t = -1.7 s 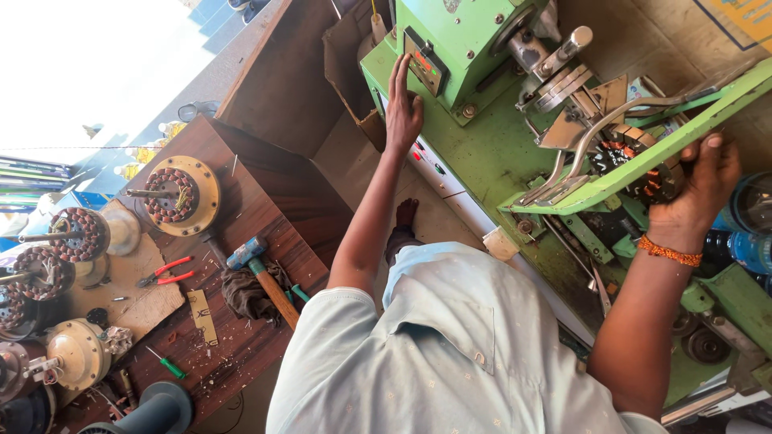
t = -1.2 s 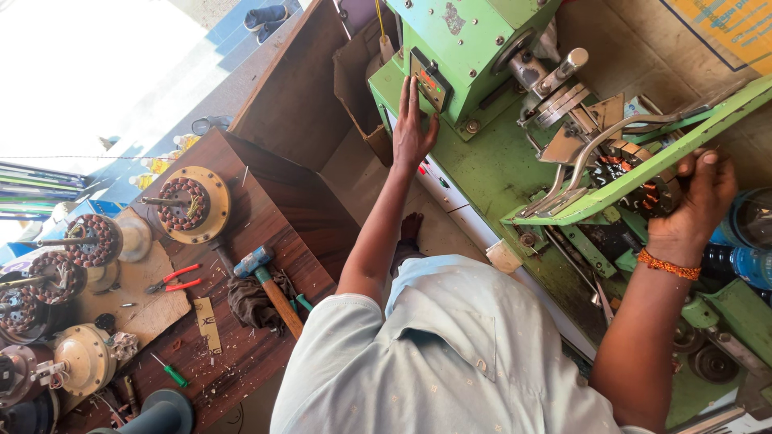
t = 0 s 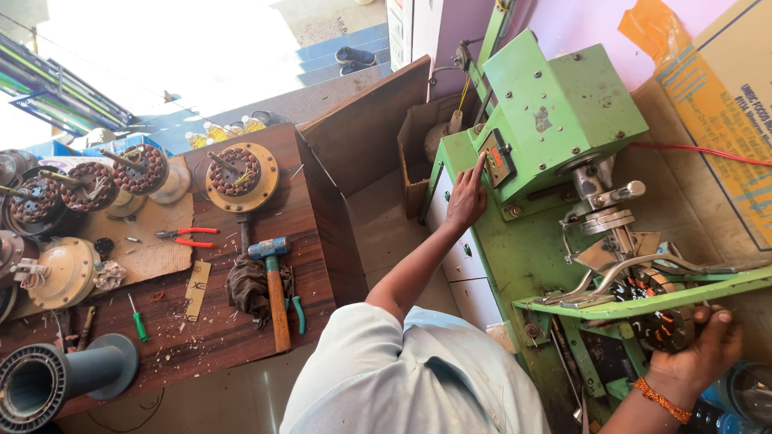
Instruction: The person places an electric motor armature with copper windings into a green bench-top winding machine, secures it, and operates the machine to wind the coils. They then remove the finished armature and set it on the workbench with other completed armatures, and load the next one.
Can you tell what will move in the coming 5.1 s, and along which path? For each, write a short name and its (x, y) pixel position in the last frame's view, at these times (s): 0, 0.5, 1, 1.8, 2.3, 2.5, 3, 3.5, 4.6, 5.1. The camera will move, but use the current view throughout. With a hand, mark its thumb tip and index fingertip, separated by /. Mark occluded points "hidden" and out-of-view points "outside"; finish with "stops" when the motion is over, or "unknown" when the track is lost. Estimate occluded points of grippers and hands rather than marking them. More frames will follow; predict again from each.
copper-wound motor armature: (654, 307) (651, 319) (652, 320) (653, 314) (655, 313) (656, 314) (656, 315) (652, 314) (647, 316) (648, 325)
left hand: (479, 189)/(481, 148) (481, 196)/(475, 152) (470, 199)/(474, 155) (480, 192)/(476, 148) (474, 195)/(479, 149) (479, 195)/(478, 150) (484, 197)/(477, 149) (474, 194)/(477, 149) (474, 193)/(487, 158) (609, 221)/(616, 215)
right hand: (723, 315)/(710, 322) (731, 332)/(714, 340) (730, 333)/(712, 340) (738, 326)/(723, 327) (736, 326)/(721, 329) (736, 326)/(721, 332) (735, 327)/(723, 328) (732, 326)/(720, 328) (726, 330)/(718, 329) (729, 345)/(715, 341)

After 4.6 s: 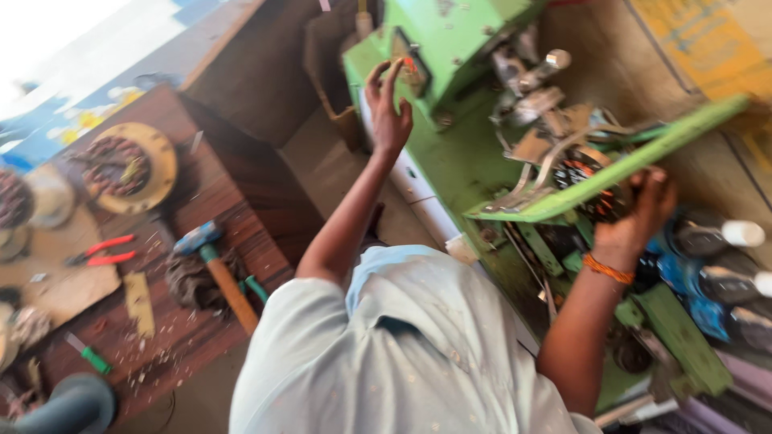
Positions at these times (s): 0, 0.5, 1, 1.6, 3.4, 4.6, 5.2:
copper-wound motor armature: (591, 183) (592, 192) (597, 200) (581, 198) (581, 198) (639, 244) (604, 205)
curved steel winding flyer arm: (540, 70) (543, 80) (501, 125) (474, 139) (472, 126) (481, 127) (481, 127)
chrome clamp lever: (625, 412) (625, 412) (625, 412) (618, 429) (697, 425) stops
left hand: (404, 106)/(405, 61) (541, 98)/(547, 89) (506, 204)/(507, 187) (463, 248)/(500, 222) (482, 236)/(495, 189) (584, 231)/(590, 219) (556, 206)/(552, 197)
right hand: (661, 174)/(654, 175) (664, 188)/(652, 187) (681, 215)/(676, 211) outside (696, 258)/(721, 242) (669, 244)/(667, 222) (623, 201)/(623, 185)

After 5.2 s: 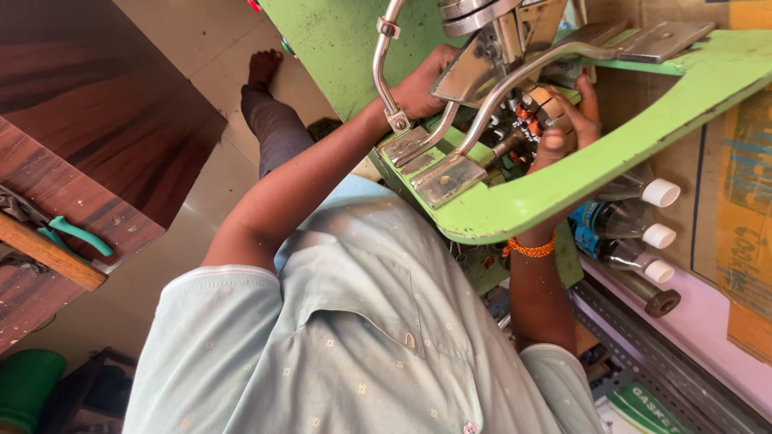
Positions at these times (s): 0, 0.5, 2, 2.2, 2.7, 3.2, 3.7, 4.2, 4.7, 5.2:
copper-wound motor armature: (534, 124) (527, 115) (527, 115) (527, 115) (545, 111) (530, 106) (508, 100) (504, 94) (528, 101) (507, 100)
curved steel winding flyer arm: (386, 33) (386, 33) (386, 33) (386, 33) (386, 33) outside outside (430, 22) outside outside
chrome clamp lever: (567, 408) (567, 408) (491, 292) hidden hidden hidden (502, 321) stops
left hand: (479, 98)/(477, 84) (466, 60)/(479, 4) outside outside outside outside (378, 108)/(396, 69) (383, 149)/(423, 95) outside outside
right hand: (556, 128)/(561, 96) (560, 177)/(568, 150) (490, 309)/(477, 303) (558, 262)/(563, 256) (518, 111)/(565, 65) (505, 105)/(549, 75) (492, 98)/(523, 69) (491, 95)/(525, 84) (516, 98)/(560, 82) (498, 100)/(528, 86)

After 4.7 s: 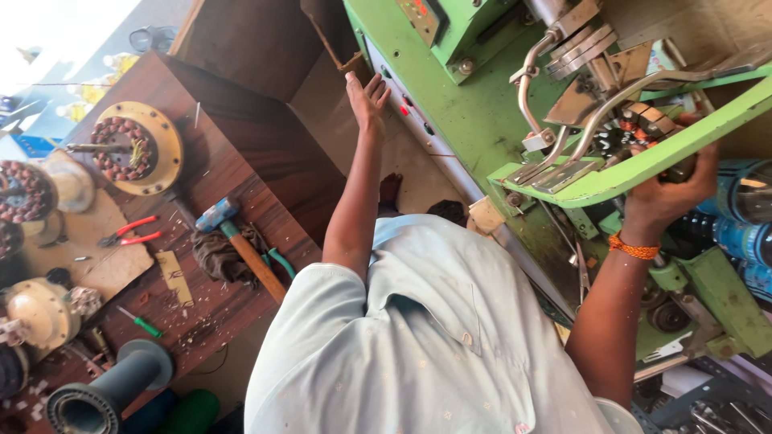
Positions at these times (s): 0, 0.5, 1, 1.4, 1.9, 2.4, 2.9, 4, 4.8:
copper-wound motor armature: (645, 142) (612, 142) (597, 135) (599, 125) (597, 121) (608, 120) (609, 120) (599, 120) (605, 123)
left hand: (341, 62)/(348, 59) (341, 60)/(340, 54) (352, 151)/(352, 144) (407, 187)/(406, 180) (393, 196)/(393, 193) (393, 198)/(392, 193) (394, 205)/(394, 200) (400, 204)/(401, 197) (403, 204)/(402, 197)
right hand: (633, 144)/(681, 123) (612, 146)/(644, 131) (585, 131)/(621, 119) (586, 124)/(621, 110) (587, 119)/(622, 104) (594, 118)/(635, 104) (594, 120)/(634, 103) (589, 117)/(626, 102) (594, 119)/(631, 105)

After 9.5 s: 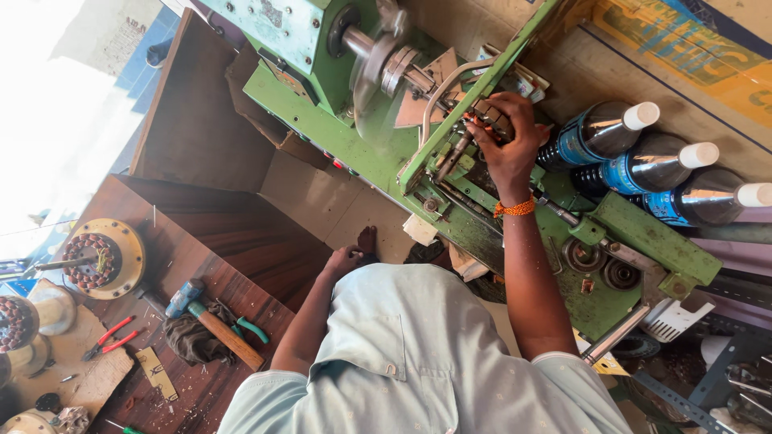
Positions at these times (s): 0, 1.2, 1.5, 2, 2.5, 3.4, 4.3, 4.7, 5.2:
copper-wound motor armature: (486, 119) (493, 118) (513, 133) (513, 133) (513, 133) (513, 133) (576, 162) (562, 150) (559, 139)
curved steel winding flyer arm: (378, 57) (378, 57) (378, 57) (378, 57) (373, 74) (367, 100) (378, 112) stops
chrome clamp lever: (616, 333) (616, 333) (616, 333) (643, 358) (653, 346) (735, 357) stops
left hand: (369, 251)/(368, 246) (289, 160)/(298, 156) (270, 146)/(276, 140) (372, 150)/(377, 146) (537, 61)/(525, 61) (412, 206)/(414, 180) (497, 169)/(500, 142) (536, 162)/(533, 113) (533, 147)/(529, 111)
right hand: (468, 123)/(489, 103) (478, 120)/(501, 96) (636, 185)/(680, 173) (673, 352)/(680, 359) (677, 368)/(662, 380) outside (588, 153)/(596, 158) (568, 145)/(577, 153) outside

